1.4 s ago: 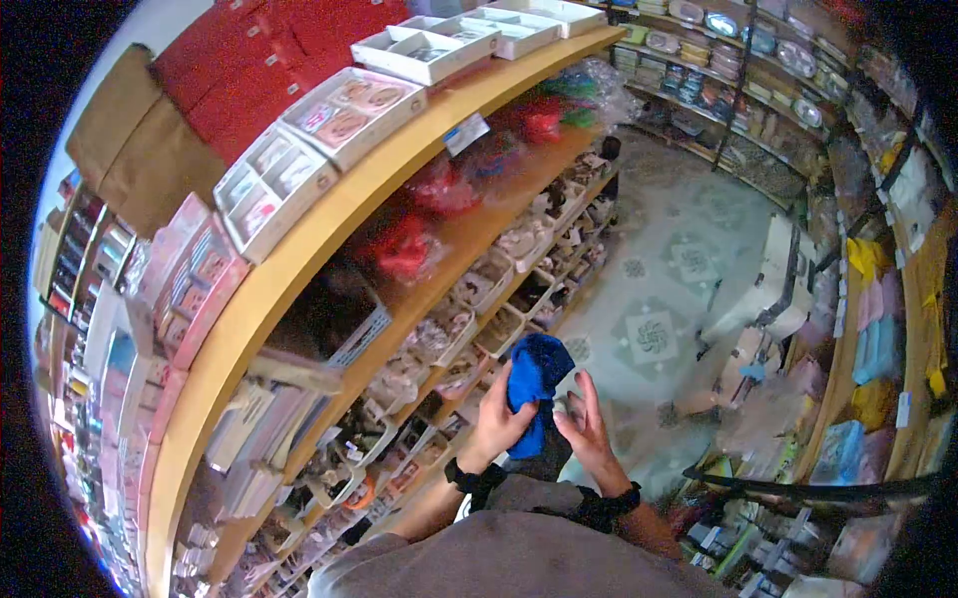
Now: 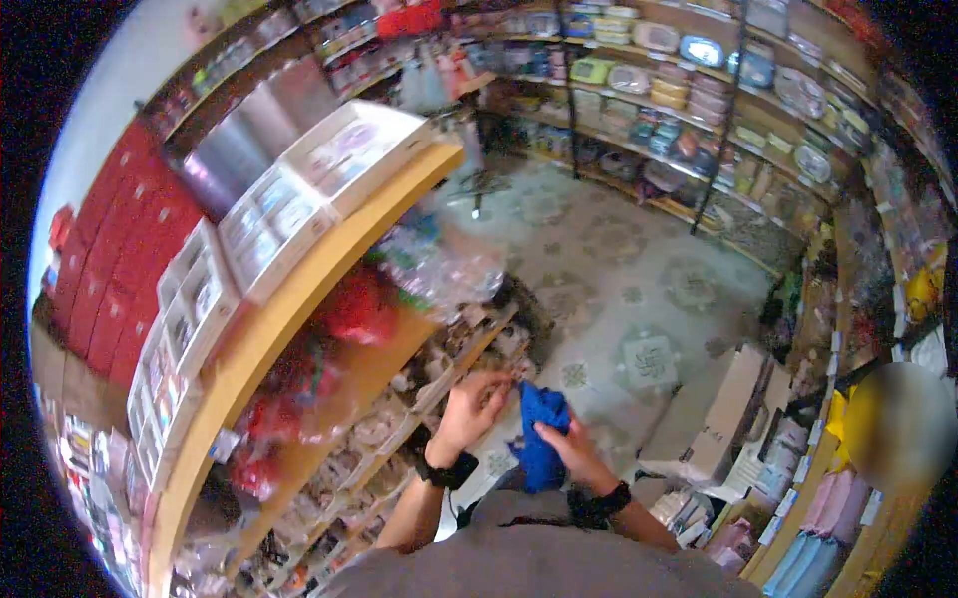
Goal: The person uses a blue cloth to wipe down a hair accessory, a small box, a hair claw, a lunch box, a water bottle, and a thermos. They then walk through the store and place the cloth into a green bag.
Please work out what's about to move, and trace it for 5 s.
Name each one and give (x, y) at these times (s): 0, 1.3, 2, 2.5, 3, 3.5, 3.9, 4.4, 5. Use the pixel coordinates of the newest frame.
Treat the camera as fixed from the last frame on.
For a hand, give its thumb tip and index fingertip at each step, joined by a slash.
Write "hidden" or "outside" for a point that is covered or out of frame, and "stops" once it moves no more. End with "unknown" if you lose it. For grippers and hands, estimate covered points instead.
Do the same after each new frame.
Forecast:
blue cloth: (542, 434) (636, 189) (706, 142) (718, 125) (714, 125) (718, 115) (722, 88) (732, 88) (729, 97)
left hand: (502, 393)/(506, 377) (590, 192)/(591, 190) (666, 110)/(667, 114) (695, 98)/(695, 101) (696, 96)/(694, 101) (692, 101)/(690, 106) (697, 101)/(688, 100) (710, 93)/(700, 92) (708, 99)/(694, 89)
right hand: (537, 426)/(541, 402) (632, 183)/(631, 180) (705, 137)/(710, 140) (717, 122)/(723, 124) (714, 123)/(721, 125) (717, 112)/(724, 117) (722, 93)/(727, 84) (732, 96)/(735, 85) (735, 106)/(734, 93)

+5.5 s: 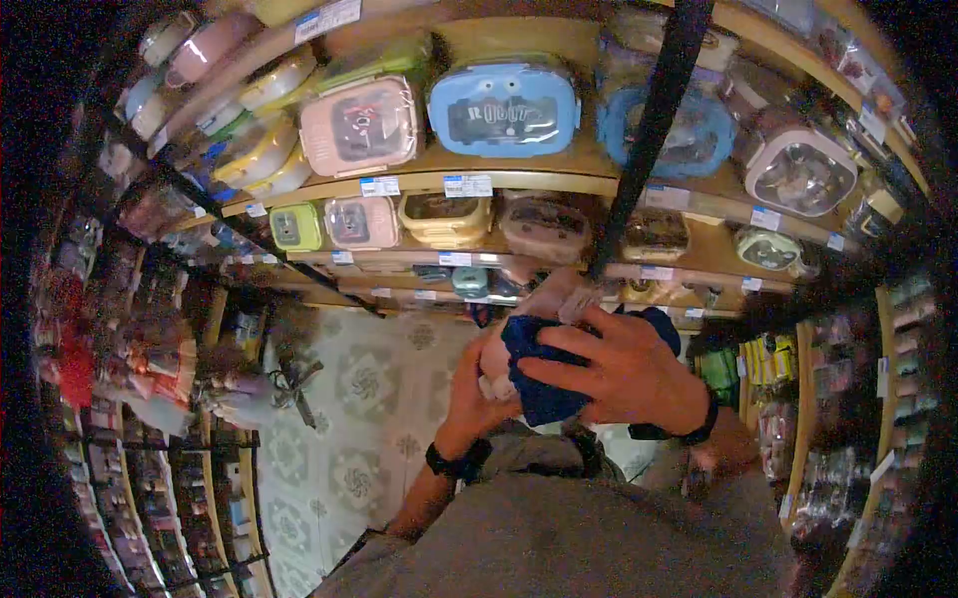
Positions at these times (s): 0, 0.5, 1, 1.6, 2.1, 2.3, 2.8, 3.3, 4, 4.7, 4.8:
blue cloth: (551, 366) (590, 313) (528, 368) (590, 355) (557, 303) (523, 340) (492, 370) (518, 328) (545, 342) (475, 353) (484, 375)
pink lunch box with clear lid window: (536, 332) (486, 345) (459, 298) (544, 333) (500, 328) (466, 310) (447, 307) (452, 356) (465, 334) stops
left hand: (531, 398)/(489, 333) (475, 396)/(456, 355) (442, 354)/(455, 329) (503, 409)/(475, 332) (466, 332)/(478, 318) (433, 324)/(460, 311) (434, 339)/(467, 326) (437, 351)/(471, 342) (455, 344)/(444, 323) (461, 357)/(433, 330) (456, 362)/(428, 335)
right hand: (581, 400)/(529, 368) (591, 315)/(597, 275) (530, 373)/(545, 338) (595, 332)/(569, 323) (556, 327)/(573, 282) (531, 383)/(523, 332) (508, 403)/(490, 365) (513, 339)/(529, 292) (542, 353)/(549, 316) (499, 396)/(465, 351) (524, 402)/(489, 358)

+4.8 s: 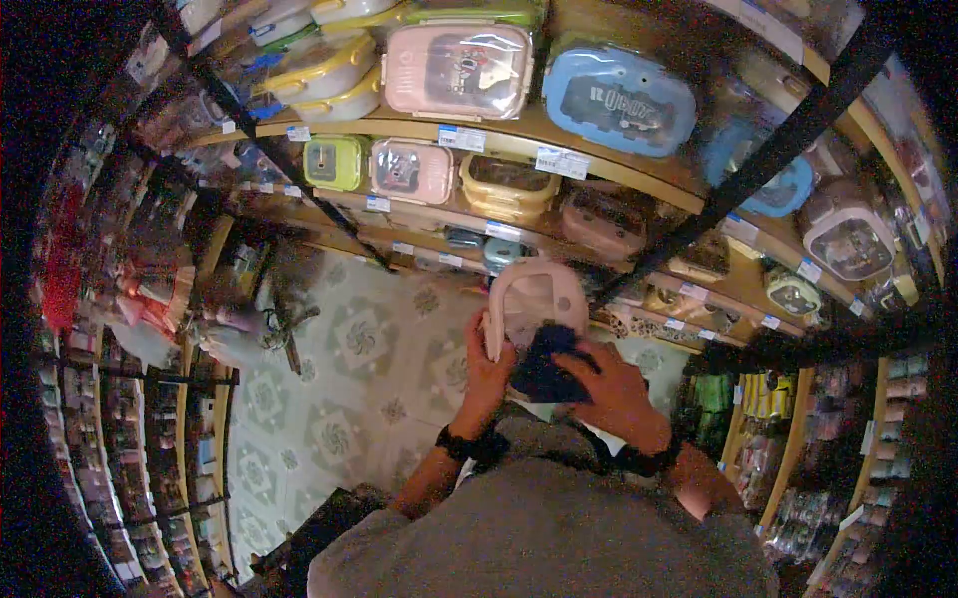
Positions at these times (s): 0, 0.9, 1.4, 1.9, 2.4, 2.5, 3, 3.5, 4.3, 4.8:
blue cloth: (549, 365) (551, 343) (559, 338) (607, 353) (646, 396) (660, 411) (716, 433) (590, 392) (318, 493) (223, 503)
pink lunch box with clear lid window: (537, 318) (596, 345) (592, 332) (539, 293) (602, 240) (618, 232) (638, 216) (619, 220) hidden hidden
left hand: (513, 345)/(485, 310) (554, 371)/(547, 331) (547, 369)/(537, 325) (522, 334)/(493, 294) (591, 272)/(557, 251) (612, 251)/(568, 238) (634, 222)/(601, 221) (480, 389)/(480, 381) (321, 496)/(319, 490) (221, 502)/(221, 503)
right hand: (583, 399)/(562, 349) (554, 384)/(546, 331) (564, 381)/(554, 327) (606, 373)/(621, 336) (642, 402)/(660, 372) (656, 416)/(674, 387) (711, 428)/(720, 405) (587, 398)/(583, 364) (324, 494)/(310, 490) (232, 501)/(218, 502)

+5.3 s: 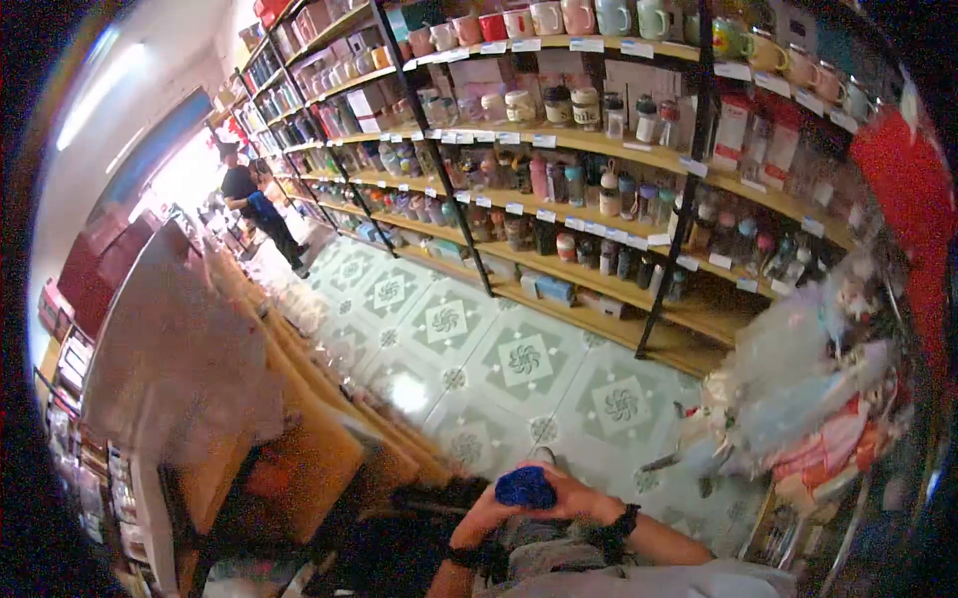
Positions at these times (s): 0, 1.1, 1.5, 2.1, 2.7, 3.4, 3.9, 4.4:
blue cloth: (525, 489) (542, 218) (564, 216) (532, 171) (521, 109) (507, 118) (513, 141) (516, 149)
clear cup with cream lid and sleeve: (519, 105) (519, 105) (519, 105) (516, 103) (499, 135) (504, 141) (501, 132) (503, 122)
left hand: (528, 506)/(530, 481) (498, 194)/(495, 190) (509, 134)/(497, 125) (523, 113)/(510, 99) (500, 150)/(495, 122) (503, 155)/(504, 129) (498, 135)/(501, 135) (488, 118)/(512, 124)
right hand: (529, 515)/(522, 473) (534, 216)/(535, 210) (558, 211)/(565, 208) (524, 176)/(538, 166) (530, 115)/(514, 105) (517, 125)/(501, 111) (515, 157)/(512, 130) (507, 155)/(524, 141)

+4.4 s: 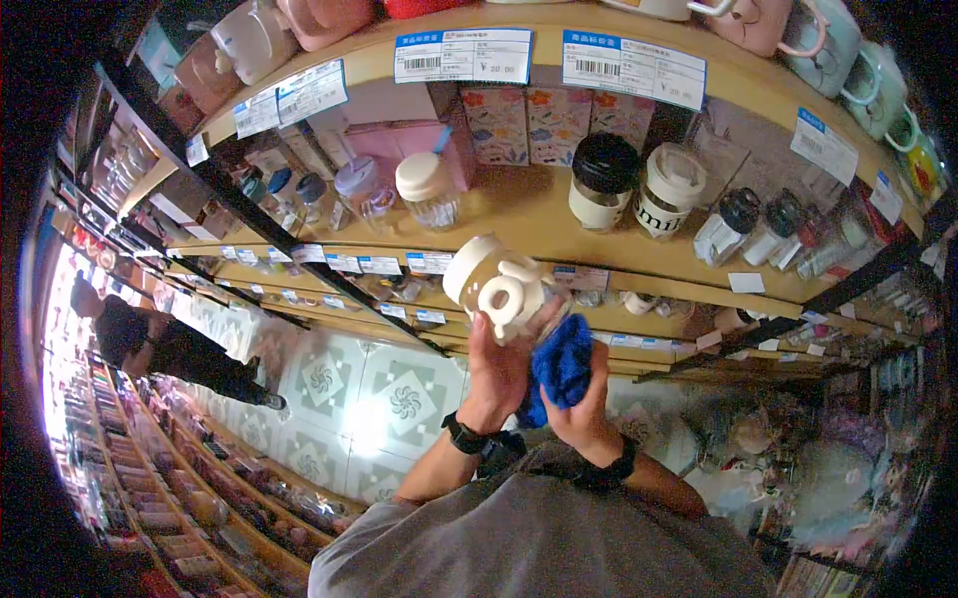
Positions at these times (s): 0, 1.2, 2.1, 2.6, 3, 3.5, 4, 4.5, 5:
blue cloth: (560, 368) (551, 396) (536, 415) (572, 395) (571, 419) (508, 448) (338, 465) (269, 441) (204, 412)
clear cup with cream lid and sleeve: (504, 293) (491, 322) (455, 239) (507, 193) (513, 191) (513, 191) (513, 191) (513, 191) hidden
left hand: (471, 311)/(518, 280) (502, 367)/(469, 300) (487, 274)/(422, 222) (533, 224)/(479, 176) (524, 240)/(461, 198) (432, 438)/(427, 427) (364, 504)/(366, 495) (294, 468)/(299, 462) (220, 438)/(223, 438)
right hand: (540, 385)/(570, 339) (551, 372)/(579, 336) (538, 430)/(531, 388) (571, 415)/(578, 372) (568, 437)/(566, 397) (514, 460)/(493, 424) (348, 476)/(318, 452) (277, 447)/(257, 434) (210, 414)/(197, 411)

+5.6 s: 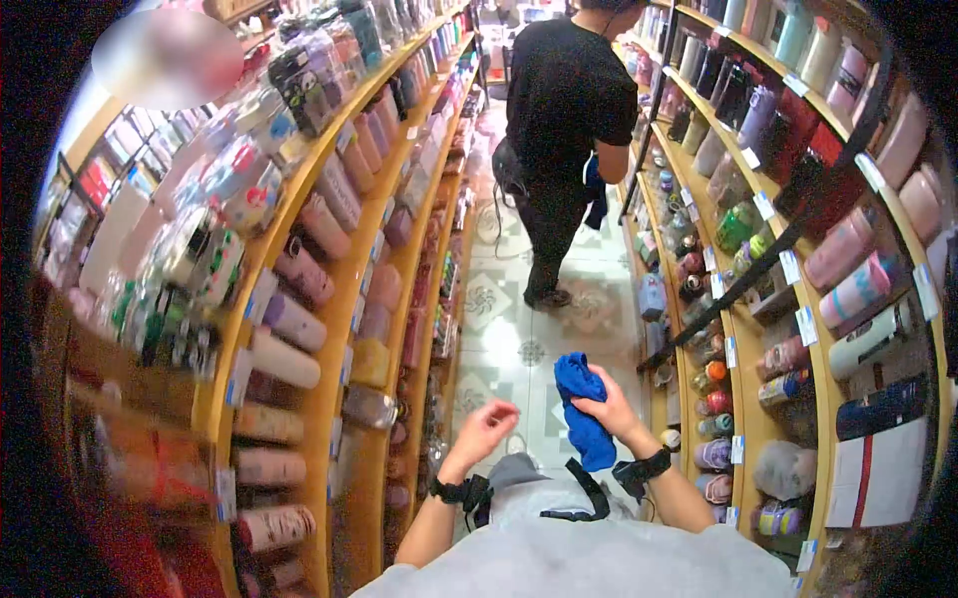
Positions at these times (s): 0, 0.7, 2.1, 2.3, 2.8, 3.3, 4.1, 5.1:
blue cloth: (584, 407) (580, 246) (537, 101) (534, 81) (511, 58) (477, 29) (484, 29) (491, 53)
steel thermos with white cap: hidden hidden (429, 56) (429, 56) (424, 58) (473, 42) (476, 40) (429, 57)
left hand: (515, 418)/(517, 412) (541, 272)/(542, 274) (462, 78)/(458, 73) (456, 67)/(446, 63) (434, 59)/(420, 62) (473, 42)/(475, 48) (486, 43)/(468, 41) (432, 56)/(422, 60)
right hand: (573, 401)/(578, 366) (572, 242)/(576, 226) (534, 100)/(533, 98) (531, 80)/(527, 77) (510, 58)/(503, 57) (480, 33)/(472, 26) (489, 34)/(482, 23) (495, 54)/(483, 51)

